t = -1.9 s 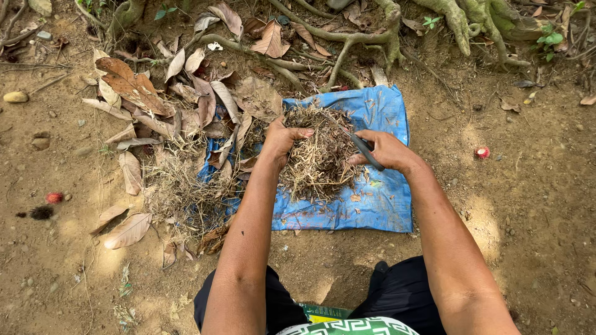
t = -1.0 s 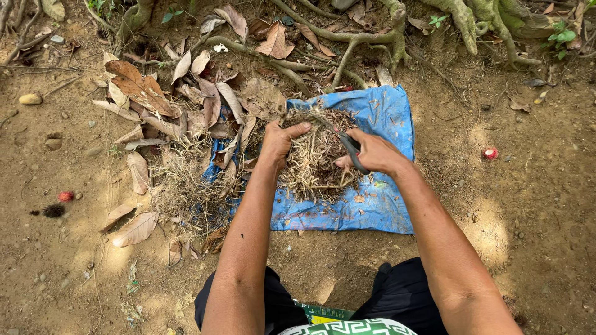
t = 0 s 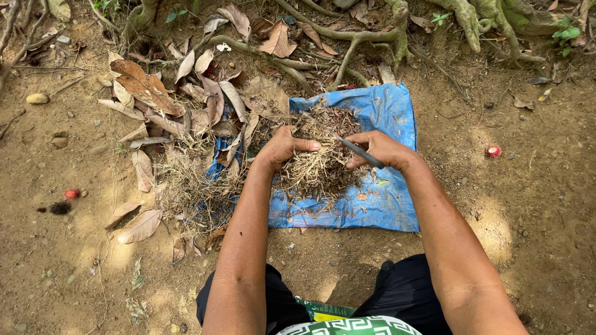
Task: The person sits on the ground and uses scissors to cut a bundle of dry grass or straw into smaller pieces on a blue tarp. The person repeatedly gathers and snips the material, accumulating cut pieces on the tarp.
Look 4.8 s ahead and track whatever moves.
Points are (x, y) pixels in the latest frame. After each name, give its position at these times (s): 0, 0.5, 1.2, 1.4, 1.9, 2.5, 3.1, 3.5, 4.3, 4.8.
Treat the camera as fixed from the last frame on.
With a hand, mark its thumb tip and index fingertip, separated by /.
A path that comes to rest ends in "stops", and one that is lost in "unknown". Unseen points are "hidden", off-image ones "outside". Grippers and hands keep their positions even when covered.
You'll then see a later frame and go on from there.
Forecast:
left hand: (319, 148)/(314, 134) (308, 131)/(289, 124) (308, 135)/(292, 123) (307, 137)/(302, 124) (309, 135)/(302, 125) (308, 130)/(298, 121) (313, 133)/(302, 125) (316, 137)/(290, 124) (315, 145)/(307, 133) (318, 145)/(307, 128)
right hand: (348, 169)/(343, 145) (342, 171)/(345, 136) (334, 169)/(334, 148) (339, 170)/(338, 148) (336, 169)/(338, 146) (340, 167)/(342, 145) (335, 167)/(340, 144) (334, 168)/(339, 143) (346, 171)/(348, 141) (344, 168)/(341, 148)

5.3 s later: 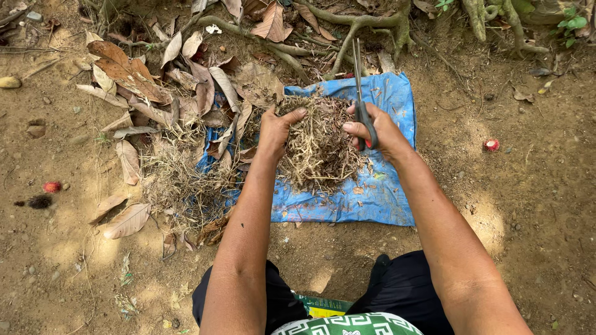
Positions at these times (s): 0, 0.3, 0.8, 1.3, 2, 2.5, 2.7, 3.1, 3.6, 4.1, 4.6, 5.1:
gray-handled scissors: (360, 104) (322, 129) (327, 130) (329, 122) (342, 127) (338, 128) (339, 129) (341, 126) (339, 130) (338, 132) stops
left hand: (306, 111)/(274, 105) (302, 101)/(273, 105) (321, 115)/(311, 106) (305, 111)/(275, 115) (310, 114)/(295, 107) (312, 118)/(300, 110) (315, 121)/(304, 111) (318, 122)/(299, 113) (316, 122)/(306, 110) (317, 122)/(305, 113) (319, 125)/(307, 121) (319, 130)/(311, 121)
right hand: (344, 127)/(348, 113) (311, 155)/(318, 125) (314, 145)/(325, 130) (319, 147)/(323, 123) (337, 151)/(341, 132) (337, 154)/(341, 135) (333, 156)/(342, 131) (337, 153)/(346, 127) (334, 159)/(342, 134) (331, 157)/(338, 141) (328, 157)/(339, 145) (329, 162)/(335, 140)

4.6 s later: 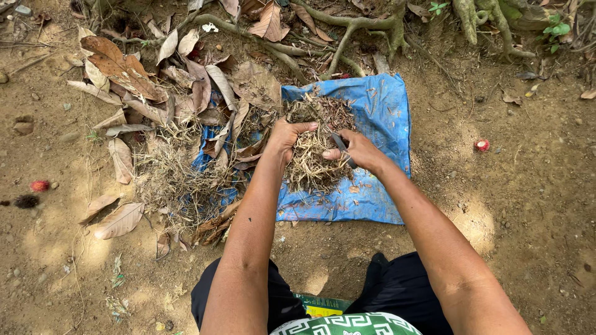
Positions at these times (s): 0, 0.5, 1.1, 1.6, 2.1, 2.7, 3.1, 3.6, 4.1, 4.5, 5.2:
left hand: (316, 125)/(302, 121) (316, 130)/(307, 121) (312, 124)/(300, 115) (311, 123)/(280, 112) (312, 124)/(286, 110) (315, 128)/(307, 111) (315, 128)/(307, 111) (313, 132)/(309, 117) (316, 137)/(311, 116) (319, 143)/(298, 116) (313, 124)/(296, 109)
right hand: (324, 157)/(335, 145) (325, 162)/(331, 140) (329, 157)/(335, 137) (333, 156)/(335, 144) (328, 156)/(334, 140) (336, 158)/(340, 131) (334, 155)/(339, 132) (335, 157)/(338, 138) (335, 157)/(343, 146) (333, 159)/(338, 147) (331, 160)/(334, 137)

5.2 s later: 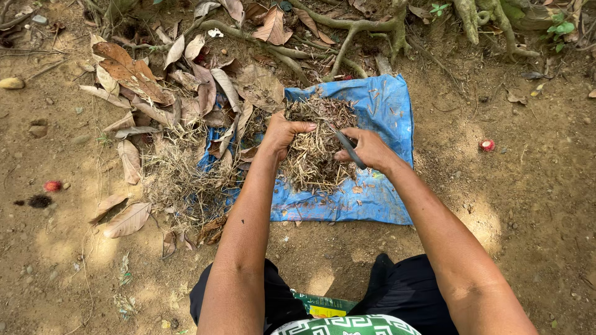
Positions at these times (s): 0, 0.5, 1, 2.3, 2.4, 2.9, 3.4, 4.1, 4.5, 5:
left hand: (315, 126)/(300, 111) (311, 130)/(299, 112) (313, 135)/(293, 117) (310, 138)/(306, 127) (309, 140)/(295, 123) (315, 144)/(305, 129) (315, 141)/(304, 134) (314, 128)/(301, 118) (313, 129)/(299, 113) (308, 130)/(292, 120)
right hand: (334, 161)/(337, 138) (337, 160)/(341, 144) (328, 164)/(336, 140) (329, 172)/(336, 142) (328, 174)/(336, 143) (329, 163)/(337, 146) (335, 146)/(340, 137) (335, 166)/(338, 138) (328, 164)/(335, 141) (328, 165)/(333, 143)

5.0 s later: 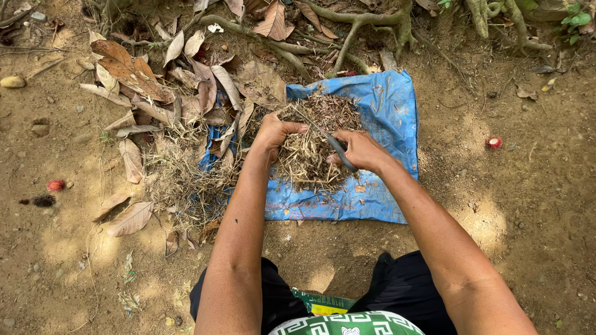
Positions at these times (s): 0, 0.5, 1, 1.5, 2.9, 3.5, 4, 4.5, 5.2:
gray-handled scissors: (328, 137) (328, 133) (326, 133) (326, 133) (338, 125) (345, 103) (329, 110) (338, 124) (334, 129)
bundle of dry grass: (301, 149) (302, 150) (302, 152) (303, 155) (304, 149) (316, 146) (314, 147) (309, 142) (306, 144)
left hand: (306, 128)/(291, 119) (314, 133)/(305, 117) (316, 138)/(309, 124) (317, 143)/(310, 123) (316, 132)/(310, 120) (322, 118)/(321, 113) (321, 124)/(318, 117) (312, 116)/(295, 112) (306, 122)/(293, 120)
right hand: (326, 164)/(332, 141) (323, 164)/(336, 138) (321, 164)/(336, 141) (323, 162)/(336, 143) (330, 149)/(337, 128) (326, 133)/(331, 105) (319, 141)/(328, 103) (334, 157)/(336, 123) (335, 150)/(337, 135)

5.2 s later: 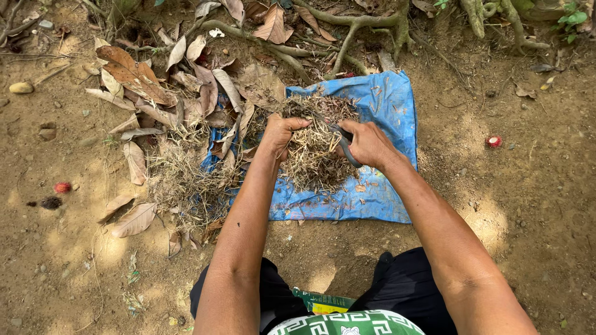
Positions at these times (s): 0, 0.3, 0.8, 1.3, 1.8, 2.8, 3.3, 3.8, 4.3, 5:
left hand: (308, 122)/(296, 121) (312, 129)/(285, 122) (308, 126)/(307, 120) (311, 131)/(289, 121) (317, 126)/(301, 117) (322, 134)/(301, 123) (321, 136)/(299, 122) (317, 138)/(309, 133) (322, 140)/(315, 132) (320, 139)/(316, 134)
right hand: (337, 150)/(339, 135) (334, 154)/(337, 127) (334, 155)/(342, 137) (345, 145)/(341, 135) (338, 148)/(343, 140) (336, 159)/(338, 143) (329, 160)/(341, 145) (338, 164)/(338, 126) (331, 165)/(341, 129) (336, 148)/(339, 137)

